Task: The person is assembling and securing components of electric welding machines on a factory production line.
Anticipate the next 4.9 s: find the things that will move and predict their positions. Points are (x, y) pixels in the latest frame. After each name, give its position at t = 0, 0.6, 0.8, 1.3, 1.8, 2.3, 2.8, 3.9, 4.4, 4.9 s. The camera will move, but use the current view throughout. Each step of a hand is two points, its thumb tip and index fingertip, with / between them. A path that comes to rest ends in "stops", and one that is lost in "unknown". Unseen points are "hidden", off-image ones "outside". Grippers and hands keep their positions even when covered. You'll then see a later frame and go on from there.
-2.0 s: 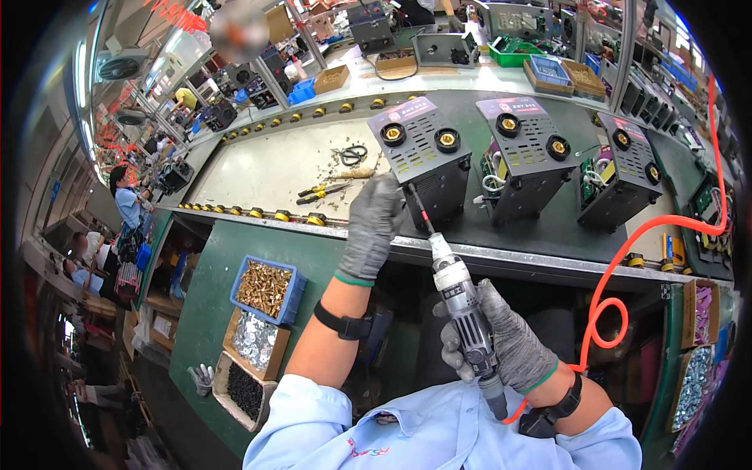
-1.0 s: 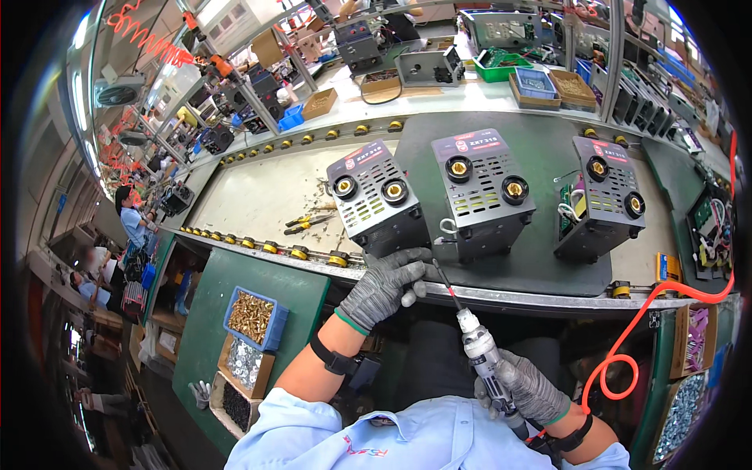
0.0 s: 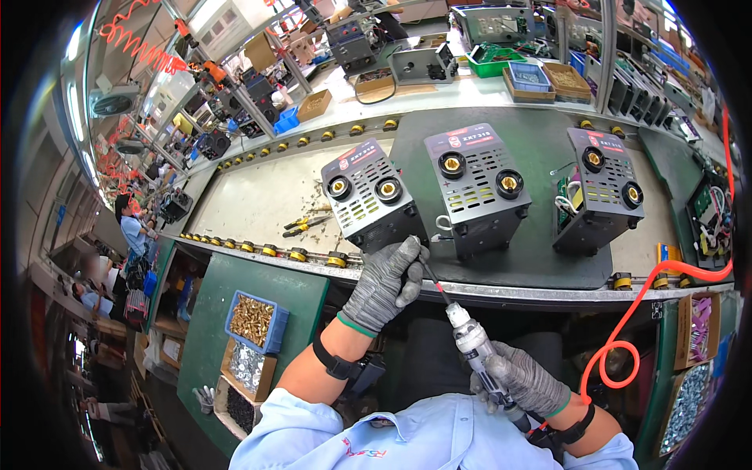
pneumatic screwdriver: (478, 352) (467, 343) (469, 332) (463, 322) (459, 322) (452, 324) (454, 322) (466, 346) (472, 355) (460, 324)
black welding machine: (374, 200) (374, 200) (374, 200) (383, 215) (388, 217) (388, 217) (393, 213) (376, 192) (376, 192) (382, 214)
left hand: (414, 238)/(426, 258) (399, 228)/(406, 254) (383, 205)/(381, 224) (403, 167)/(388, 173) (402, 169)/(390, 171) (403, 170)/(388, 172) (399, 168)/(386, 175) (397, 215)/(392, 207) (394, 217)/(404, 239) (401, 172)/(391, 176)
right hand: (493, 357)/(473, 364) (498, 341)/(449, 357) (491, 328)/(460, 344) (472, 321)/(451, 333) (456, 331)/(451, 328) (453, 334)/(444, 335) (455, 334)/(445, 333) (481, 362)/(458, 357) (497, 363)/(455, 370) (474, 322)/(445, 335)

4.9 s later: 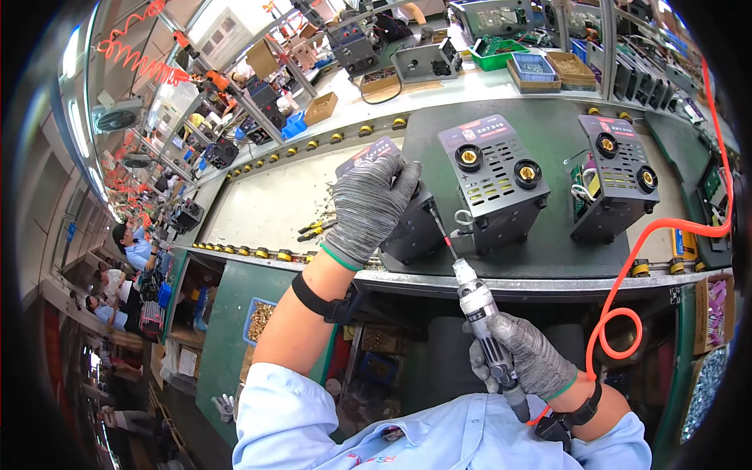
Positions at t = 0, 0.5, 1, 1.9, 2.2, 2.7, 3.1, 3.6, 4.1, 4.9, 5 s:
pneumatic screwdriver: (484, 320) (489, 313) (488, 310) (519, 308) (534, 340) (636, 335) (652, 295) (638, 285) stops
black welding machine: (399, 211) (401, 213) (400, 215) (379, 223) (379, 223) (395, 202) (392, 192) (425, 214) stops
black welding machine: (496, 180) (496, 180) (496, 180) (496, 180) (496, 180) (496, 180) (496, 180) (487, 181) (480, 161) (473, 160) (473, 160)
left hand: (417, 168)/(406, 173) (416, 172)/(406, 179) (418, 171)/(403, 178) (256, 363)/(266, 373) (234, 380)/(235, 385) (396, 137)/(380, 155) (412, 154)/(388, 151) (486, 135)/(461, 131) (495, 147)/(467, 125) (625, 128)/(591, 125) (627, 124)/(596, 121)
right hand: (499, 317)/(469, 332) (501, 312)/(481, 328) (512, 297)/(475, 329) (537, 280)/(494, 308) (551, 343)/(517, 341) (648, 345)/(619, 329) (669, 285)/(642, 280) (652, 268)/(626, 265) (655, 270)/(632, 277) stops

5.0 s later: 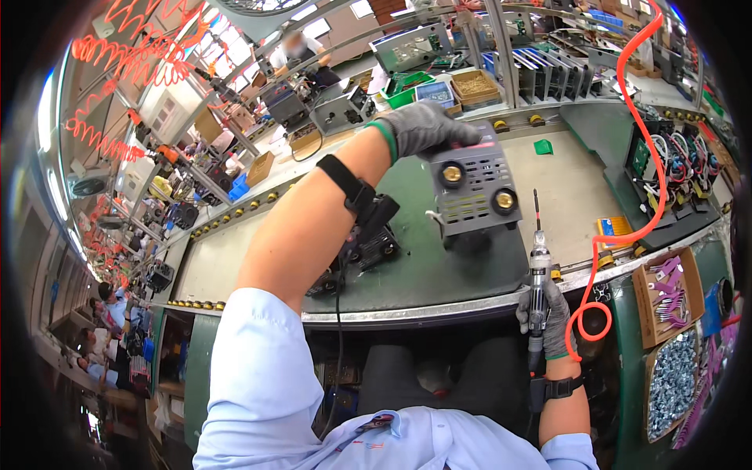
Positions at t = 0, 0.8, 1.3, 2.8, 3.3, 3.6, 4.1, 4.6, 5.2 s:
pneumatic screwdriver: (539, 291) (541, 294) (557, 301) (543, 279) (554, 245) (575, 284) (468, 304) (432, 348) (438, 351)
black welding machine: (474, 188) (478, 206) (478, 206) (488, 205) (472, 202) (466, 206) stops
left hand: (482, 140)/(458, 146) (408, 255)/(404, 254) (428, 252)/(427, 251) (430, 193)/(423, 187) (411, 243)/(399, 243) (249, 331)/(243, 327) (246, 368)/(242, 358) (231, 358)/(229, 349) (207, 355)/(215, 353)
right hand: (554, 280)/(529, 285) (561, 278)/(531, 297) (566, 271)/(540, 279) (560, 257)/(538, 258) (567, 235)/(555, 235) (579, 270)/(562, 262) (478, 320)/(460, 309) (428, 360)/(426, 340) (435, 357)/(431, 340)

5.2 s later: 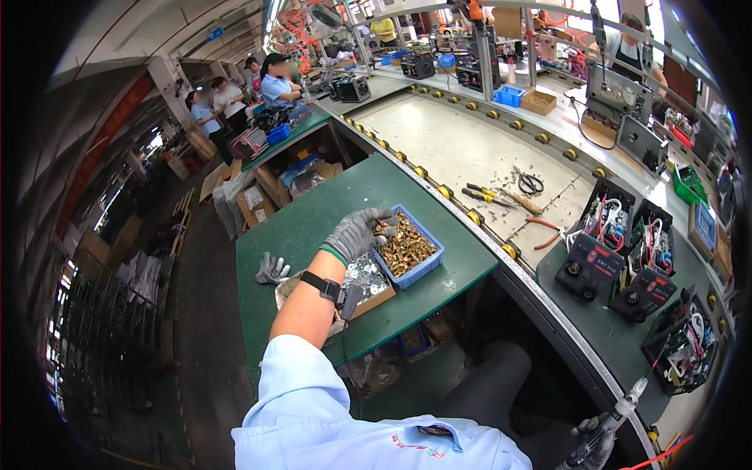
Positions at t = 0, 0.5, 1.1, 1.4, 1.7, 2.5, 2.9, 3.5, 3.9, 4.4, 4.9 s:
pneumatic screwdriver: (606, 429) (602, 430) (599, 468) (595, 464) (586, 442) (586, 440) (584, 432) (589, 460) (591, 451) (578, 436) (570, 430)
small brass bolts: (383, 226) (470, 269) (582, 326) (620, 346) stops
silver washers: hidden hidden hidden hidden hidden hidden (380, 263) (493, 302) (553, 320) (605, 334) (605, 334)
left hand: (381, 209)/(389, 214) (399, 220)/(408, 219) (617, 357)/(624, 350) (618, 318)/(620, 310) (366, 251)/(358, 246) (347, 258)/(347, 261) (383, 255)/(384, 263) (603, 338)/(606, 327) (605, 350)/(606, 342) (606, 327)/(601, 336) (598, 318)/(589, 333)
right hand: (608, 434)/(603, 413) (606, 432)/(598, 418) outside/(591, 462) outside/(589, 458) (588, 448)/(580, 432) (590, 444)/(580, 429) (590, 433)/(578, 421) (588, 469)/(580, 456) (589, 461)/(581, 447) (585, 446)/(562, 436) (578, 439)/(554, 433)

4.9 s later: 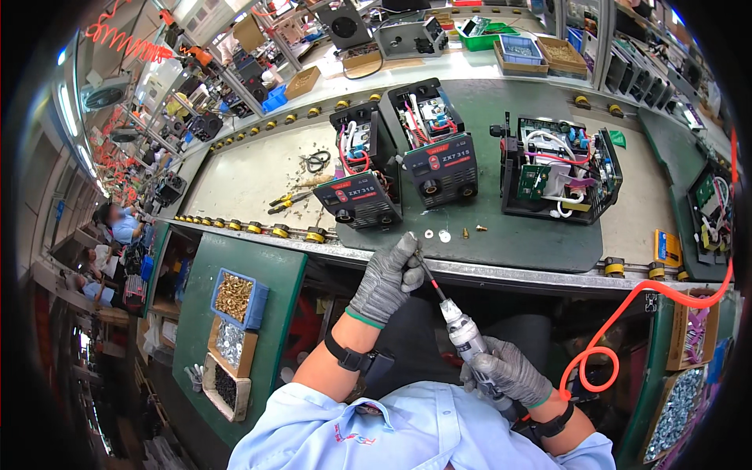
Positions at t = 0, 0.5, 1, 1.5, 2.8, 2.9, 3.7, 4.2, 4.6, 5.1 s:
pneumatic screwdriver: (472, 349) (477, 353) (488, 348) (516, 355) (530, 349) (536, 346) (512, 337) (498, 344) (502, 349) (504, 351)
left hand: (408, 235)/(413, 252) (409, 237)/(416, 254) (422, 229)/(428, 240) (426, 237)/(421, 225) (417, 243)/(412, 231) (418, 252)/(414, 238) (419, 263)/(419, 251) (416, 261)/(420, 251) (416, 253)/(418, 242) (412, 272)/(414, 257)
right hand: (479, 358)/(465, 358) (487, 356)/(467, 364) (501, 354)/(475, 358) (529, 363)/(503, 360) (544, 358)/(516, 356) (551, 354)/(522, 354) (519, 348)/(500, 344) (504, 357)/(489, 350) (508, 363)/(491, 354) (511, 366)/(494, 357)

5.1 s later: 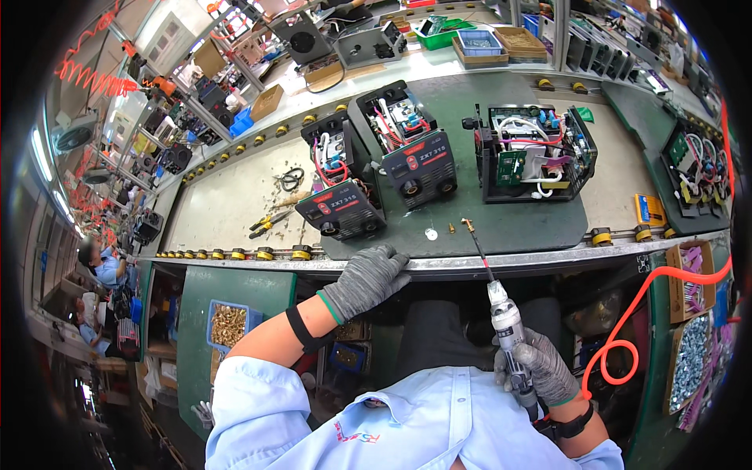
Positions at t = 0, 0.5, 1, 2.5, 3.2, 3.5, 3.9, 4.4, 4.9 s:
pneumatic screwdriver: (510, 335) (503, 337) (497, 341) (550, 279) (541, 282) (550, 281) (557, 279) (557, 273) (555, 267)
left hand: (404, 275)/(404, 260) (406, 275)/(405, 259) (424, 229)/(427, 232) (591, 146)/(542, 107) (581, 143)/(547, 107) (585, 144)/(547, 101) (586, 147)/(549, 103) (588, 148)/(550, 102) (589, 132)/(549, 93)
right hand: (521, 348)/(500, 343) (514, 350)/(494, 344) (505, 359)/(492, 348) (555, 281)/(533, 283) (547, 284)/(521, 283) (564, 279)/(534, 283) (567, 275)/(536, 282) (582, 256)/(539, 268) (582, 245)/(540, 259)

